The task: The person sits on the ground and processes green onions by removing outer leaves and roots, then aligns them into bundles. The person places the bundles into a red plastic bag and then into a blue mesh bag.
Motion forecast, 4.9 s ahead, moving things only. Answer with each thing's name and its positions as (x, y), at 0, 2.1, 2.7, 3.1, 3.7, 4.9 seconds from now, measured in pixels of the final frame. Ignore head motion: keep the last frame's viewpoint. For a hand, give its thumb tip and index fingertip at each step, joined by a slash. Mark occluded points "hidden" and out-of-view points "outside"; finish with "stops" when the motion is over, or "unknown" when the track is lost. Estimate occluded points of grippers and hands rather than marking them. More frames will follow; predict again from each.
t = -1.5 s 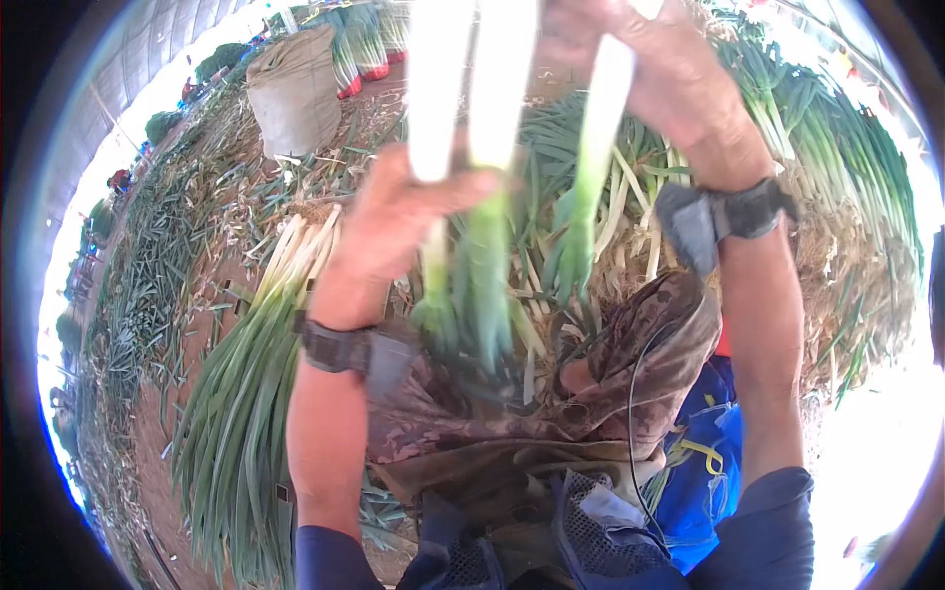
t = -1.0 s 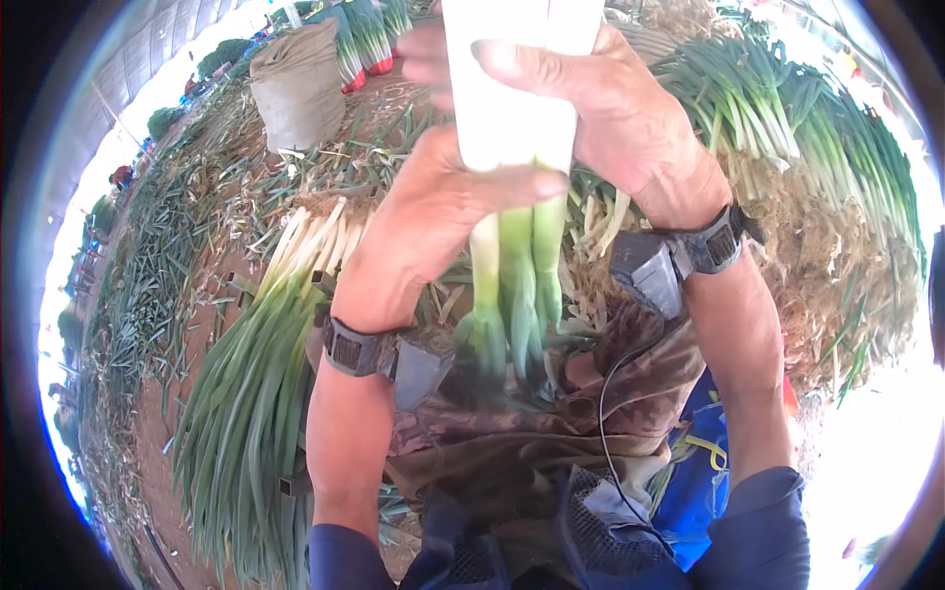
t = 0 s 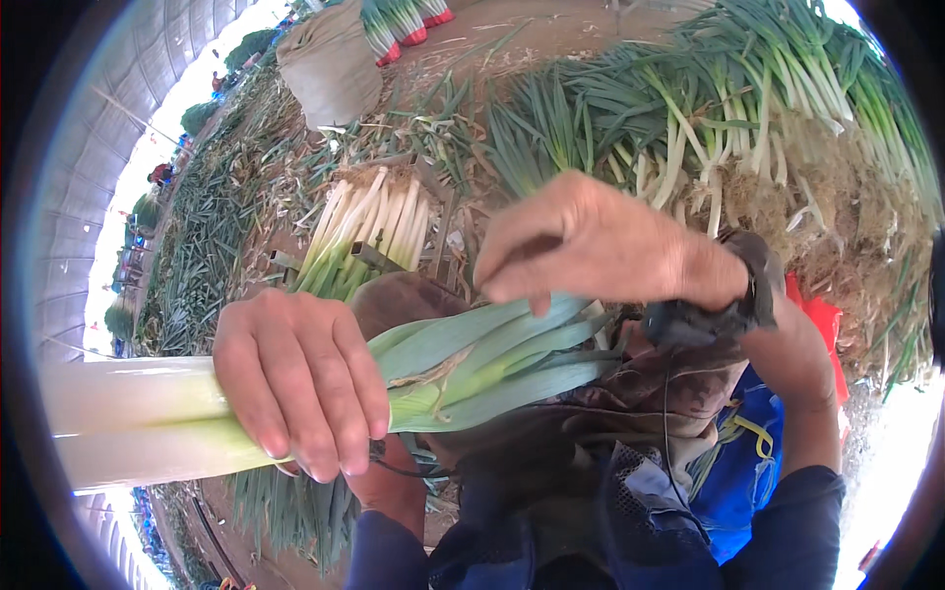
bunch of green onions: (281, 406) (168, 449) (291, 361) (308, 334) (345, 272) (359, 265)
left hand: (245, 442)/(275, 451) (168, 461)/(147, 437) (302, 388)/(302, 374) (322, 350)/(321, 342) (358, 282)/(351, 280) (364, 272)/(367, 272)
right hand: (502, 298)/(482, 283) (369, 409)/(363, 386) (305, 412)/(303, 416) (346, 369)/(356, 372) (338, 409)/(355, 386) (332, 378)/(365, 341)

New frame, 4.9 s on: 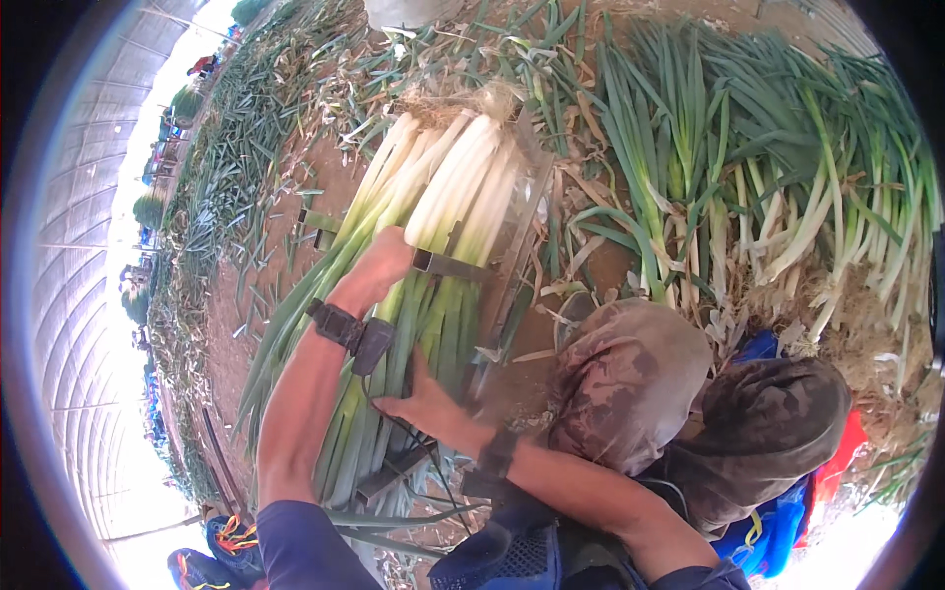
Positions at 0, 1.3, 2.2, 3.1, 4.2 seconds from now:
bunch of green onions: (416, 243) (430, 246) (422, 280) (436, 270) (435, 258)
left hand: (422, 250)/(425, 245) (458, 199)/(446, 199) (435, 358)/(415, 261) (440, 349)/(426, 273) (355, 400)/(358, 354)
right hand: (373, 400)/(413, 340) (380, 386)/(409, 349) (413, 507)/(412, 477) (407, 185)/(412, 149) (627, 272)/(634, 256)

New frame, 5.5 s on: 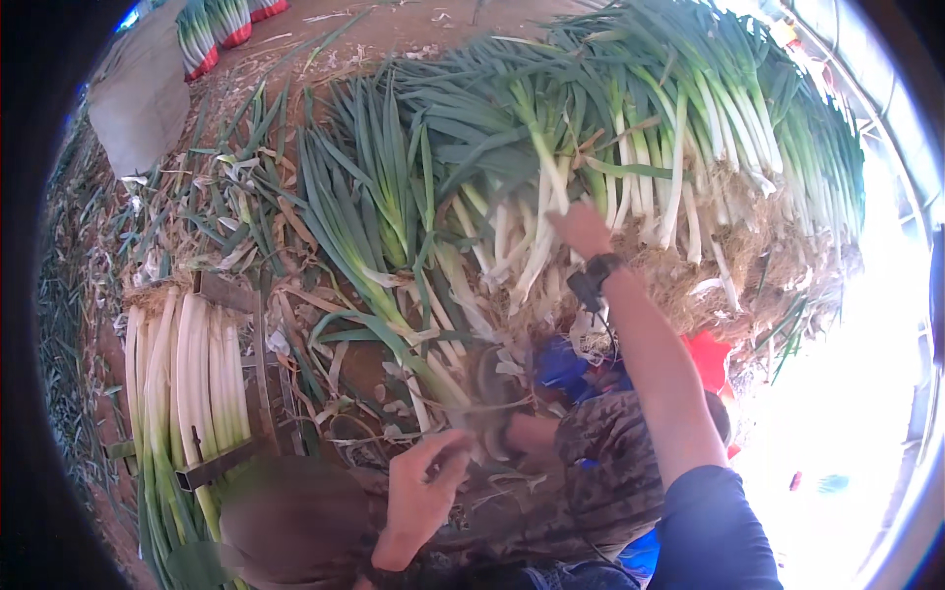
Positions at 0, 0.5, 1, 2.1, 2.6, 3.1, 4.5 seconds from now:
bunch of green onions: (552, 170) (562, 140) (552, 400) outside outside (176, 569) (172, 448)
left hand: (470, 458)/(467, 434) (488, 472)/(483, 446) (473, 473)/(458, 431) (553, 549)/(560, 492) (600, 575)/(519, 469) outside/(145, 557) (195, 476)/(174, 461)
right hand: (549, 218)/(563, 221) (602, 219)/(592, 219) (528, 495)/(527, 489) outside/(487, 564) unknown

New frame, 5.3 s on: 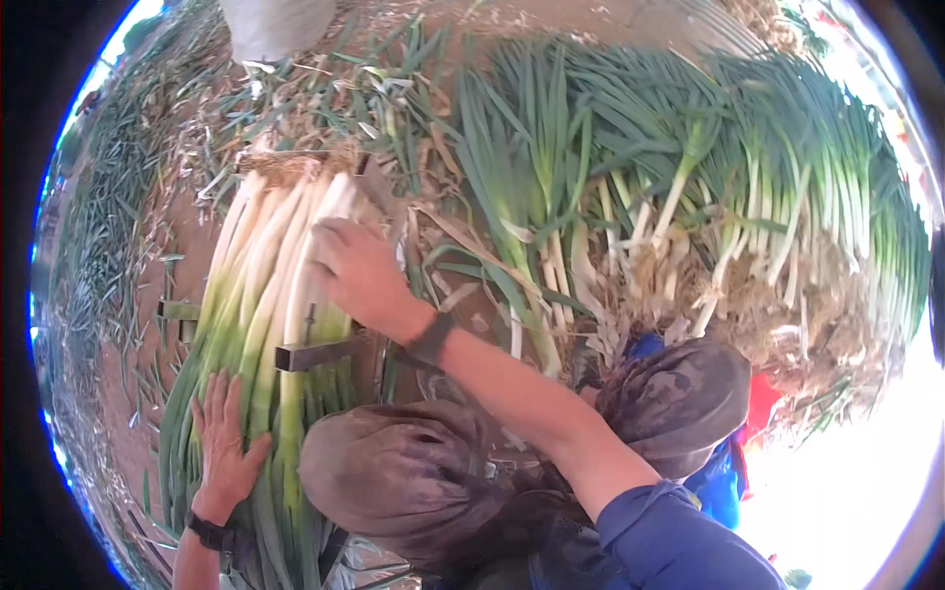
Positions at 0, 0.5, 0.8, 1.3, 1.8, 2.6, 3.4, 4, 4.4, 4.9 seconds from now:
pair of green onions: (517, 258) (517, 258) (529, 257) (522, 257) (483, 253) (496, 283) (654, 294) (714, 395) (770, 504) outside
right hand: (317, 271)/(324, 241) (549, 308)/(556, 294) (535, 308)/(534, 299) (518, 339)/(521, 337) (470, 349)/(479, 334) (486, 336)/(502, 316) (678, 211)/(665, 181) (865, 449)/(865, 449) unknown

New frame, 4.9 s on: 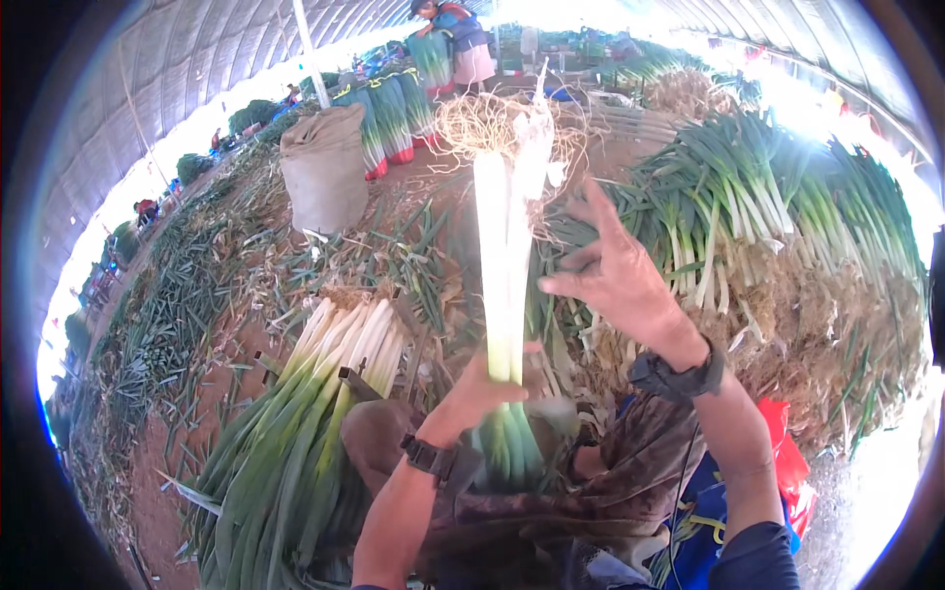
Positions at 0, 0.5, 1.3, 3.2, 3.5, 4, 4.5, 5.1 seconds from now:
pair of green onions: (505, 347) (520, 359) (527, 336) (212, 283) (244, 273) (399, 289) (211, 267) (175, 262)
dry onion leaf: hidden hidden hidden (474, 331) (497, 271) (538, 260) hidden hidden
left hand: (525, 396)/(537, 346) (532, 411)/(544, 367) (526, 358)/(537, 291) (212, 257)/(198, 244) (277, 266)/(250, 248) (442, 307)/(423, 284) (211, 241)/(208, 238) (165, 301)/(154, 267)
right hand: (545, 279)/(581, 179) (700, 84)/(700, 69) (558, 179)/(534, 168) (539, 317)/(540, 316) (523, 270)/(513, 272) (561, 269)/(538, 281) (578, 505)/(564, 489) (471, 395)/(460, 379)

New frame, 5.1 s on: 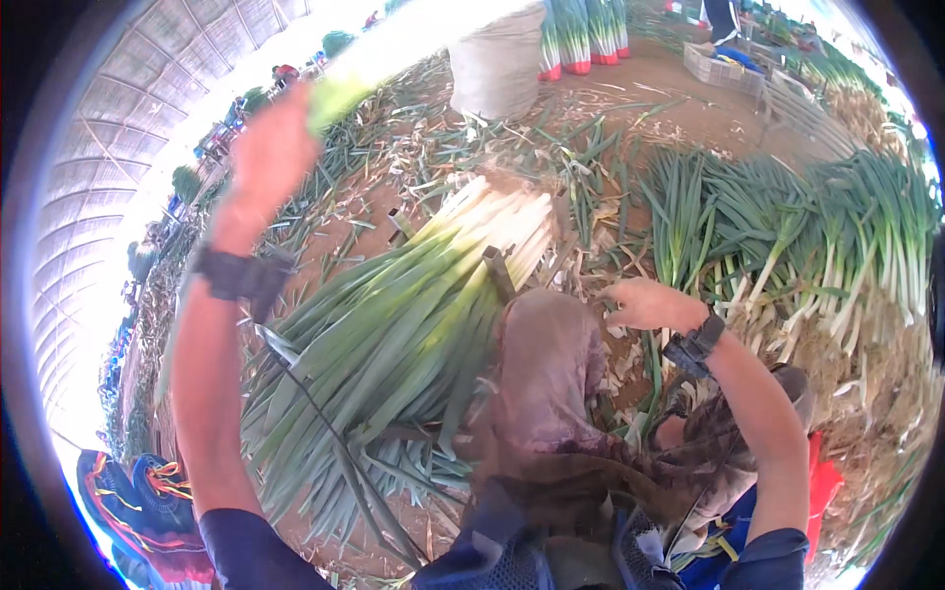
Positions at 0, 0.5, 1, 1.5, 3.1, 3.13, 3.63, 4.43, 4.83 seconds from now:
pair of green onions: (325, 100) (419, 245) (417, 248) (416, 236) stops
bunch of green onions: (672, 288) (672, 288) (672, 288) (667, 304) (624, 282) (622, 282) (621, 272) (619, 297) (627, 309)
single green onion: hidden hidden hidden (691, 302) (693, 268) (693, 271) (661, 242) (642, 301) (636, 315)
left hand: (305, 134)/(299, 98) (413, 270)/(392, 248) (399, 275)/(392, 251) (417, 300)/(434, 258) (640, 371)/(634, 372) (641, 373)/(635, 375) (646, 356)/(640, 359) (641, 354)/(651, 365) (639, 368)/(643, 375)
right hand: (612, 320)/(605, 299) (587, 338)/(586, 327) (640, 352)/(643, 350) (666, 365)/(672, 361) (691, 303)/(695, 303) (698, 301)/(703, 302) (670, 312)/(680, 304) (641, 371)/(650, 354) (627, 430)/(629, 437)

